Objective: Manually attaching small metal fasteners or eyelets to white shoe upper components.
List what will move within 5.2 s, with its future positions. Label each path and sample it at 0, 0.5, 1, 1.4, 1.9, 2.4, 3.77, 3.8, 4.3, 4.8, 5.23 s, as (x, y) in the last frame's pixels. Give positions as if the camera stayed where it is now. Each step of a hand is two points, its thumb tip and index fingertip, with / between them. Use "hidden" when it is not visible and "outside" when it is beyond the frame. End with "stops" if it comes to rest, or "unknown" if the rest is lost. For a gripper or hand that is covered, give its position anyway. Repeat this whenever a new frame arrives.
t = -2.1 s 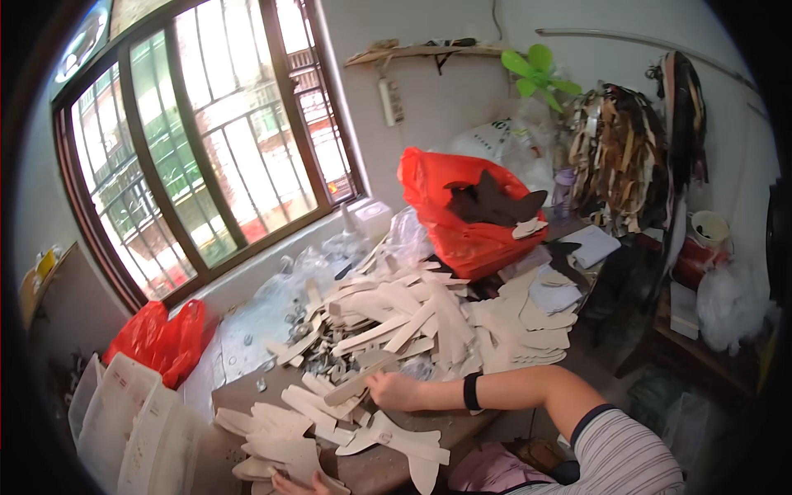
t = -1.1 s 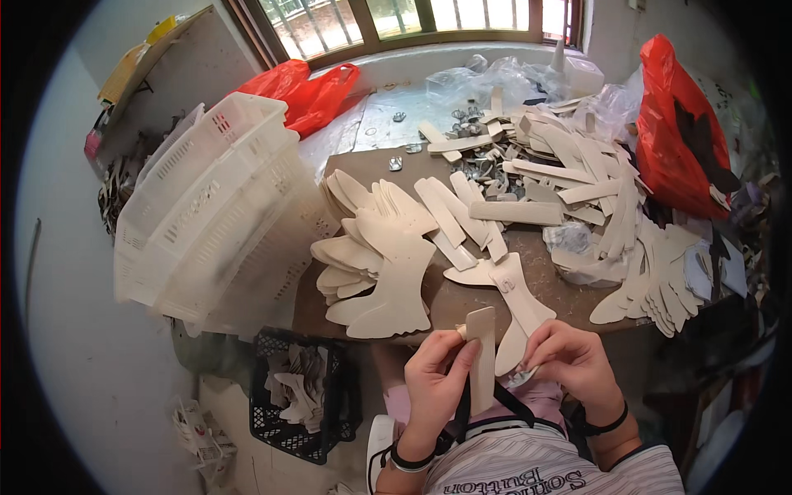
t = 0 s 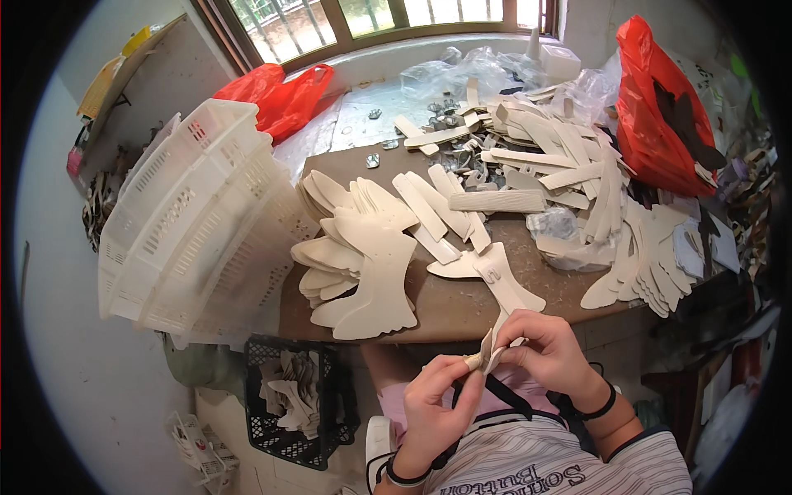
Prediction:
white shoe strap: (486, 350) (480, 367) (468, 378) (462, 361) hidden hidden (496, 372) (494, 372) (491, 363) (493, 372) (492, 373)
small metal buckle: (495, 360) (483, 373) (463, 391) (458, 375) hidden hidden (494, 382) (489, 384) (477, 395) (493, 413) (493, 413)
left hand: (484, 377)/(477, 360) (475, 383)/(465, 377) (444, 390)/(457, 375) (431, 374)/(451, 361) (453, 365)/(445, 356) (438, 376)/(439, 365) (504, 388)/(496, 373) (499, 388)/(490, 373) (491, 398)/(478, 384) (500, 416)/(482, 417) (493, 419)/(483, 419)
right hand: (502, 355)/(498, 348) (484, 375)/(480, 361) (478, 391)/(477, 381) (475, 379)/(479, 378) (465, 358)/(470, 351) (452, 380)/(450, 370) (502, 380)/(511, 366) (500, 382)/(509, 367) (491, 387)/(493, 373) (499, 405)/(501, 404) (501, 405)/(497, 406)

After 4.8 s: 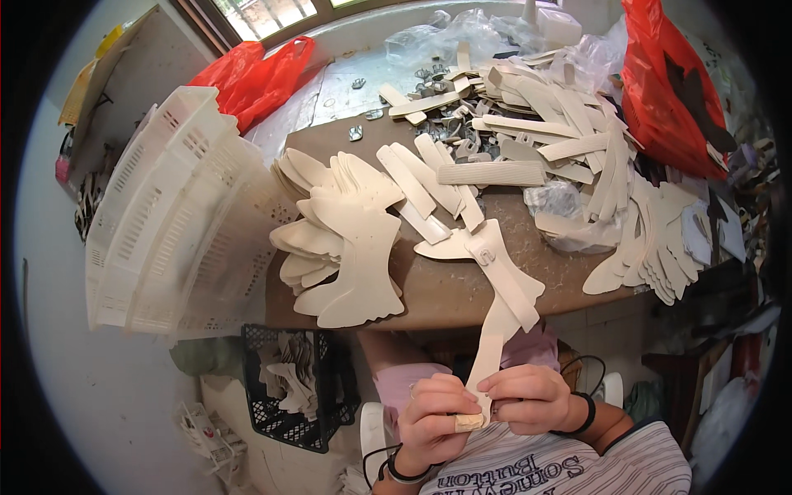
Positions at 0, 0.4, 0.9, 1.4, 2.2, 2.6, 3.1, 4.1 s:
white shoe strap: (485, 369) (484, 370) (479, 380) (472, 374) (462, 360) (464, 396) (464, 387) (487, 378)
small metal buckle: (484, 413) (484, 413) (482, 403) (476, 385) (470, 358) (486, 375) (484, 375) (497, 362)
white shoe upper piece: (364, 260) (364, 260) (364, 260) (364, 260) (364, 260) (346, 263) (420, 362) (439, 362)
left hand: (491, 416)/(471, 419) (484, 419)/(472, 422) (490, 408)/(464, 391) (476, 390)/(459, 382) (445, 365)/(442, 362) (380, 280)/(358, 272) (448, 378)/(446, 364) (470, 382)/(475, 363)
right hand: (491, 404)/(492, 406) (494, 404)/(488, 408) (491, 400)/(492, 392) (486, 384)/(486, 378) (473, 369)/(473, 355) (487, 380)/(489, 366) (484, 375)/(487, 364) (498, 354)/(494, 344)

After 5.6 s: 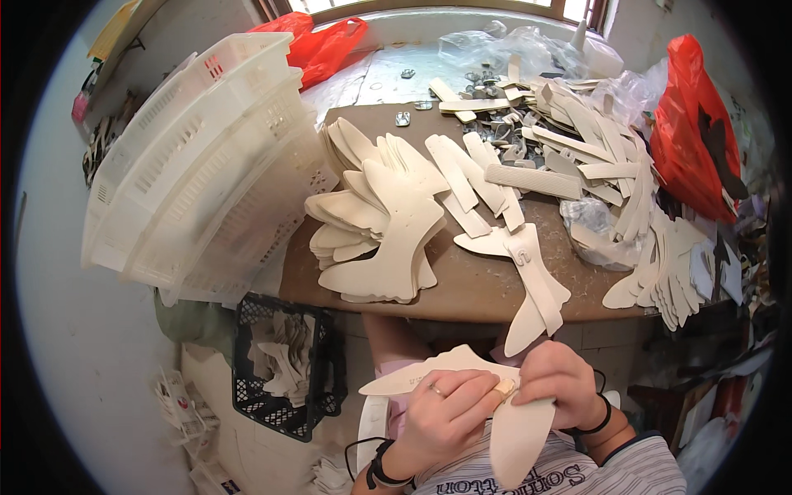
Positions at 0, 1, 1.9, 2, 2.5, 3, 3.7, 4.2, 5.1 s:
white shoe upper piece: (501, 394) (499, 414) (500, 421) (500, 421) (494, 415) (498, 422) (561, 279) stops
white shoe upper piece: (398, 243) (398, 243) (398, 243) (398, 243) (398, 243) (398, 243) (398, 243) (399, 235) (415, 249)
small metal buckle: hidden hidden hidden hidden hidden hidden hidden (547, 179) (502, 323)
left hand: (491, 400)/(498, 387) (483, 436)/(486, 432) (483, 430)/(488, 432) (481, 433)/(486, 434) (485, 430)/(483, 432) (482, 428)/(482, 425) (479, 322)/(470, 298) (410, 283)/(390, 267) (409, 263)/(388, 252)
right hand: (521, 396)/(514, 390) (529, 420)/(515, 423) (524, 424)/(510, 425) (522, 425)/(510, 424) (522, 413)/(512, 413) (524, 424)/(511, 421) (556, 221)/(551, 206) (548, 193)/(549, 184) (511, 328)/(500, 311)

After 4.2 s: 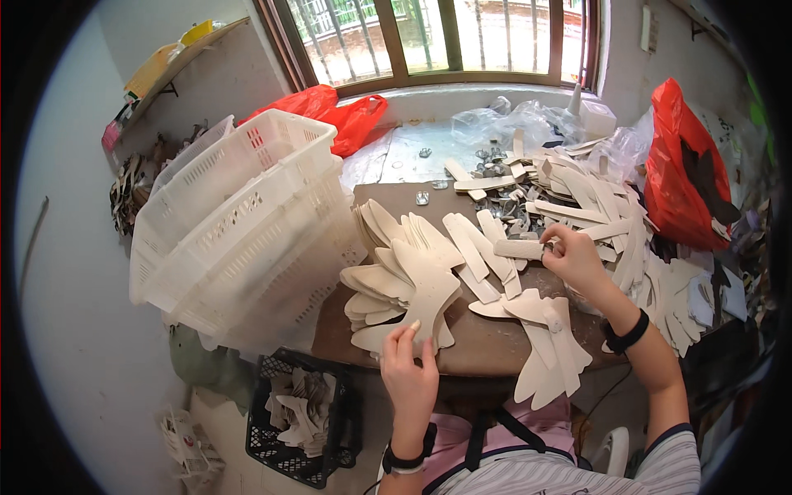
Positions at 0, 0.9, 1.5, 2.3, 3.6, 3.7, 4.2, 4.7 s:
white shoe upper piece: (424, 301) (439, 312) (407, 272) (479, 361) (502, 376) (500, 372) (424, 313) (424, 313)
small metal buckle: (549, 246) (512, 371) (432, 335) (504, 381) (520, 386) (524, 386) (575, 353) (611, 349)
left hand: (433, 341)/(416, 328) (431, 325)/(414, 315) (377, 340)/(357, 312) (476, 386)/(475, 379) (501, 396)/(502, 389) (499, 392)/(499, 388) (480, 258)/(461, 232) (506, 248)/(505, 240)
right hand: (551, 258)/(551, 250) (519, 375)/(511, 361) (442, 322)/(434, 324) (508, 381)/(507, 368) (523, 385)/(520, 374) (526, 384)/(525, 376) (582, 354)/(580, 344) (618, 348)/(615, 341)

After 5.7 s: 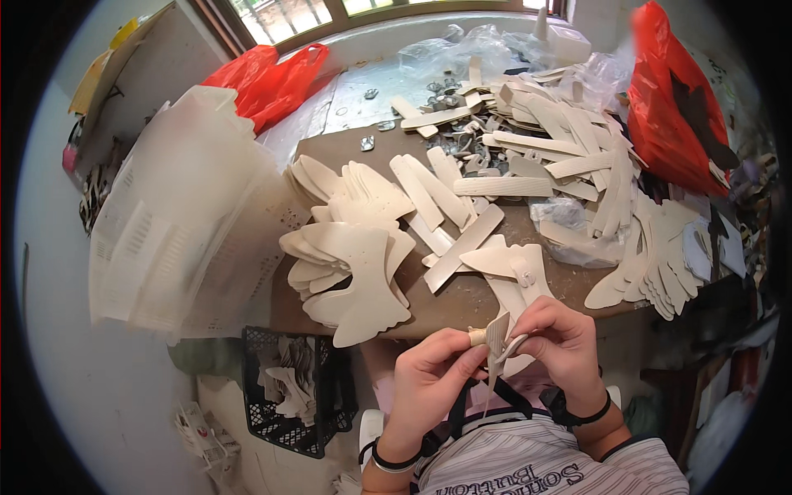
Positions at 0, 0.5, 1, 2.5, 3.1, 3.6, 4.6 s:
small metal buckle: (511, 348) (508, 364) (485, 373) (447, 402) (444, 405) (440, 419) (455, 421)
white shoe strap: (496, 346) (497, 351) (483, 358) (470, 376) (473, 373) (473, 377) (460, 393)
left hand: (481, 352)/(486, 336) (480, 365)/(482, 351) (477, 387)/(467, 373) (437, 404)/(435, 397) (445, 408)/(434, 392) (448, 417)/(437, 409) (463, 425)/(450, 414)
right hand: (517, 347)/(515, 332) (511, 360)/(510, 353) (489, 372)/(490, 364) (462, 401)/(472, 396) (470, 400)/(464, 394) (461, 408)/(461, 400) (471, 423)/(471, 413)

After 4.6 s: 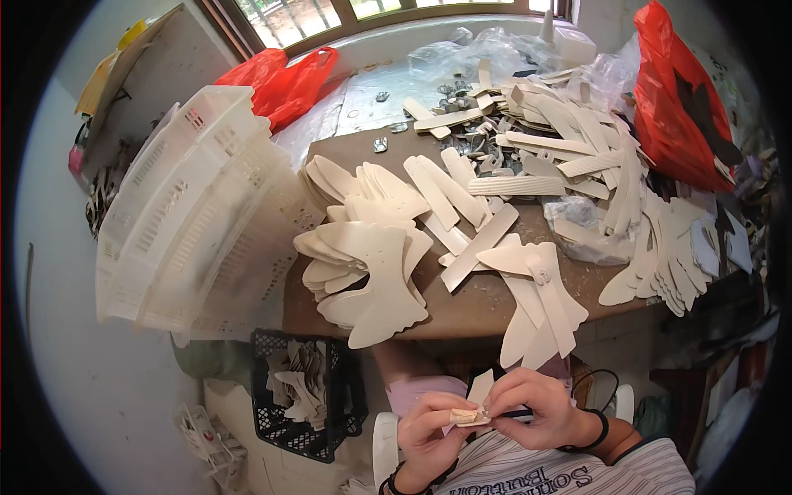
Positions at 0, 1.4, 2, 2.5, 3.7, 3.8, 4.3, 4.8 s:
white shoe upper piece: (385, 280) (379, 256) (474, 352) (484, 353) (483, 388) (498, 401) (495, 409) (493, 412)
small metal buckle: (475, 420) (507, 386) (508, 377) (518, 363) (490, 400) hidden hidden hidden
white shoe strap: (480, 391) (479, 402) (489, 391) (502, 393) hidden hidden hidden hidden
left hand: (483, 423)/(471, 412) (394, 280)/(360, 267) (472, 388)/(438, 362) (485, 391)/(479, 371) (489, 406)/(488, 390) (485, 408)/(485, 391) (476, 417)/(483, 417) (474, 435)/(474, 431)
right hand: (491, 422)/(493, 410) (506, 396)/(513, 379) (504, 378)/(508, 363) (518, 372)/(515, 355) (504, 401)/(502, 381) (506, 401)/(503, 388) (509, 424)/(509, 416) (511, 426)/(506, 421)

